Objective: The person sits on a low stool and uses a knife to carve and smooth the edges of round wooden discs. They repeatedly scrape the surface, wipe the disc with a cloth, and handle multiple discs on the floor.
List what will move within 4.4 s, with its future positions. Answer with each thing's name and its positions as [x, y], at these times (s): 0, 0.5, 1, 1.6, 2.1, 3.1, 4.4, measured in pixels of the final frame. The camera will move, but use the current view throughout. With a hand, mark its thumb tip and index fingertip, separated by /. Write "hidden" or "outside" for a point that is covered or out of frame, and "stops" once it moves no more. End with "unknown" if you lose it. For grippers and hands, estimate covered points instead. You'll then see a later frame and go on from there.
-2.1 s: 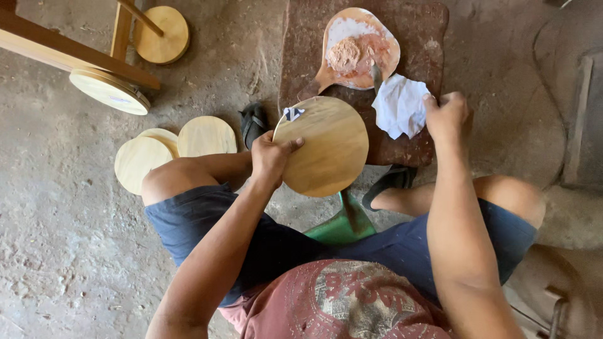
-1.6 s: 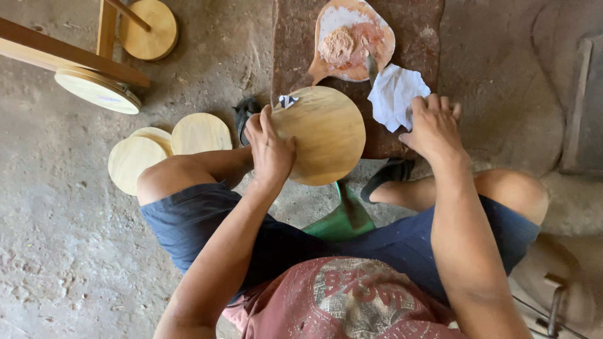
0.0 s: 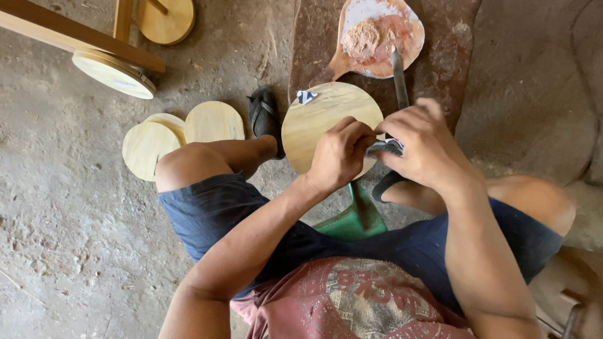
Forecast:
round wooden disc with paper patches: [333, 130] [333, 130] [333, 130] [333, 130] [333, 130] [339, 128] [348, 134]
crumpled printed paper sheet: [387, 148] [379, 146] [397, 149] [435, 97] stops
small torn paper scrap: hidden [362, 140] [355, 130] [346, 119] [347, 123] [365, 97] [370, 92]
left hand: [369, 139]/[370, 138] [359, 129]/[360, 132] [346, 121]/[344, 123] [344, 122]/[335, 111] [343, 126]/[334, 107] [315, 123]/[291, 117] [323, 136]/[306, 130]
right hand: [380, 155]/[381, 132] [364, 148]/[372, 136] [391, 127]/[393, 122] [398, 97]/[409, 91] [353, 122]/[349, 117] [366, 93]/[372, 90] [370, 92]/[382, 93]

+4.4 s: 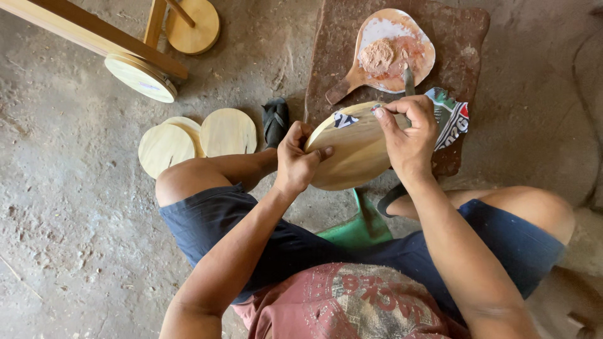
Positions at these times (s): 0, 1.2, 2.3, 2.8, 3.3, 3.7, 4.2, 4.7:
round wooden disc with paper patches: [354, 147] [356, 151] [361, 162] [362, 145] [359, 153] [260, 125] [109, 118] [119, 102]
small torn paper scrap: [377, 109] [375, 114] hidden [371, 102] [359, 112] hidden hidden hidden
left hand: [331, 149]/[315, 142] [323, 151]/[306, 142] [332, 160]/[315, 148] [321, 141]/[307, 124] [325, 135]/[321, 131] [213, 161]/[219, 151] [102, 118]/[108, 126] [124, 91]/[122, 105]
right hand: [377, 109]/[388, 111] [399, 119]/[410, 106] [386, 129]/[392, 124] [388, 136]/[401, 122] [386, 138]/[394, 124] [326, 97]/[331, 74] [293, 111]/[292, 101] [292, 116]/[290, 104]

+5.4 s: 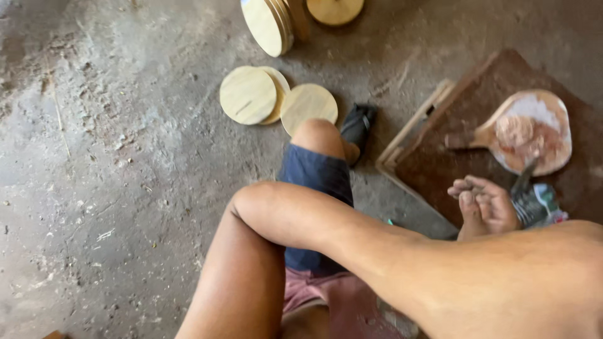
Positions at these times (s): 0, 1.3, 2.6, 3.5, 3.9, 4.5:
round wooden disc with dark crack: [309, 108] [335, 85] [495, 167] [452, 180] [448, 180] [458, 197]
flat metal knife blade: [523, 180] [523, 180] [523, 180] [543, 183] [545, 168] outside
left hand: outside [324, 97]/[323, 93] [448, 158]/[449, 153] [436, 138]/[419, 150] [430, 152]/[412, 152] [439, 171]/[422, 152]
right hand: [470, 196]/[476, 181] [477, 185]/[478, 186] [508, 219]/[517, 204] [541, 189]/[556, 196] [553, 172]/[558, 175] outside

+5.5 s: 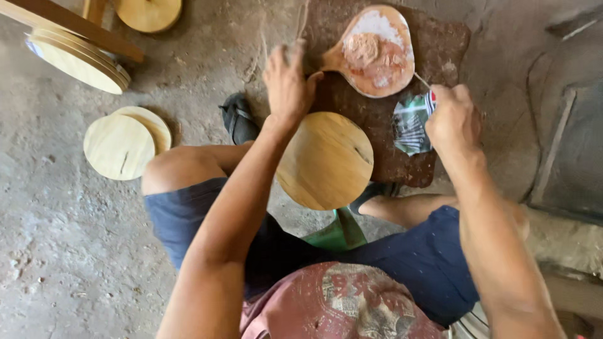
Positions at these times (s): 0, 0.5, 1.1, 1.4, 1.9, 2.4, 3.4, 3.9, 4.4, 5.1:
flat metal knife blade: [431, 89] [385, 131] [390, 145] [383, 147] [389, 165] [395, 167] [392, 129] [409, 128] [387, 169] [380, 163]
left hand: [319, 79]/[305, 50] [330, 120]/[312, 81] [334, 122]/[322, 85] [333, 121]/[321, 85] [331, 121]/[319, 87] [330, 120]/[318, 86] [322, 111]/[315, 102] [326, 110]/[317, 105] stops
right hand: [442, 106]/[433, 91] [390, 136]/[382, 128] [391, 149]/[382, 143] [381, 151]/[371, 142] [376, 167]/[370, 159] [376, 171]/[369, 164] [368, 131]/[366, 127] [390, 141]/[390, 140] [394, 177]/[389, 158] [391, 175]/[382, 155]

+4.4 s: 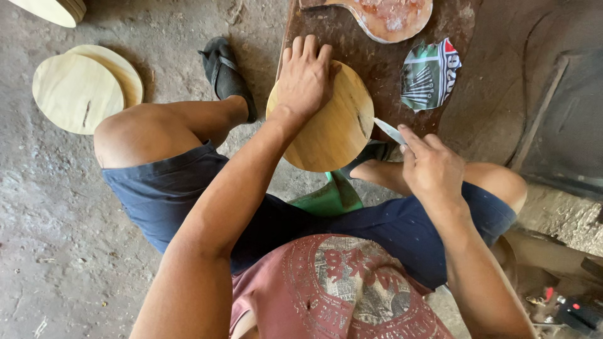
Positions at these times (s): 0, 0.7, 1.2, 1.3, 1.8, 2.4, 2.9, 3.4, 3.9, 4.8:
round wooden disc with dark crack: [320, 116] [322, 115] [321, 115] [321, 116] [320, 116] [317, 117] [309, 119] [283, 65] [315, 92] [335, 91]
flat metal knife blade: [399, 137] [392, 131] [400, 141] [398, 138] [387, 132] [383, 151] [410, 132] [417, 131] [425, 130] hidden
left hand: [338, 66]/[326, 55] [338, 66]/[329, 57] [337, 66]/[328, 58] [337, 66]/[327, 56] [337, 66]/[327, 57] [333, 67]/[323, 57] [304, 89]/[254, 72] [260, 21]/[243, 24] [314, 64]/[287, 32] [474, 137]/[481, 122]
right hand: [406, 147]/[403, 126] [404, 144]/[396, 121] [402, 147]/[402, 130] [402, 145]/[402, 127] [395, 148]/[395, 127] [390, 153]/[385, 139] [412, 144]/[412, 129] [385, 161]/[374, 149] [433, 137]/[431, 128] [440, 134]/[441, 127]

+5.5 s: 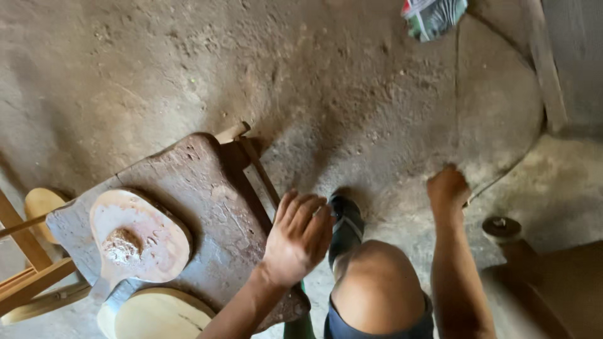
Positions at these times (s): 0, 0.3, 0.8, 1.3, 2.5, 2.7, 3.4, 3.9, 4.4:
round wooden disc with dark crack: [165, 319] [165, 319] [165, 319] [165, 319] [165, 319] [165, 319] [165, 319] [186, 326] [183, 322]
crumpled printed paper sheet: [433, 16] [433, 16] [472, 8] [485, 23] [280, 264] [244, 279] [246, 210] [220, 204] [220, 204]
flat metal knife blade: hidden hidden outside hidden [330, 157] [254, 187] [249, 180] [235, 323] [231, 315]
wooden paddle with putty: [138, 238] [138, 238] [138, 238] [138, 238] [138, 238] [165, 216] [162, 239] [156, 217] [156, 217]
left hand: [331, 218]/[329, 203] [328, 208]/[329, 195] [323, 205]/[324, 187] [319, 203]/[319, 189] [149, 285]/[99, 286] [152, 270]/[114, 255] [136, 281]/[121, 281] [198, 322]/[140, 292] [219, 329]/[154, 288]
right hand: [427, 147]/[444, 141] [412, 39]/[442, 14] [421, 7]/[427, 6] [491, 23]/[503, 26] [322, 204]/[324, 181] [273, 231]/[279, 205] [250, 197]/[273, 185] [250, 329]/[241, 322] [219, 314]/[206, 303]

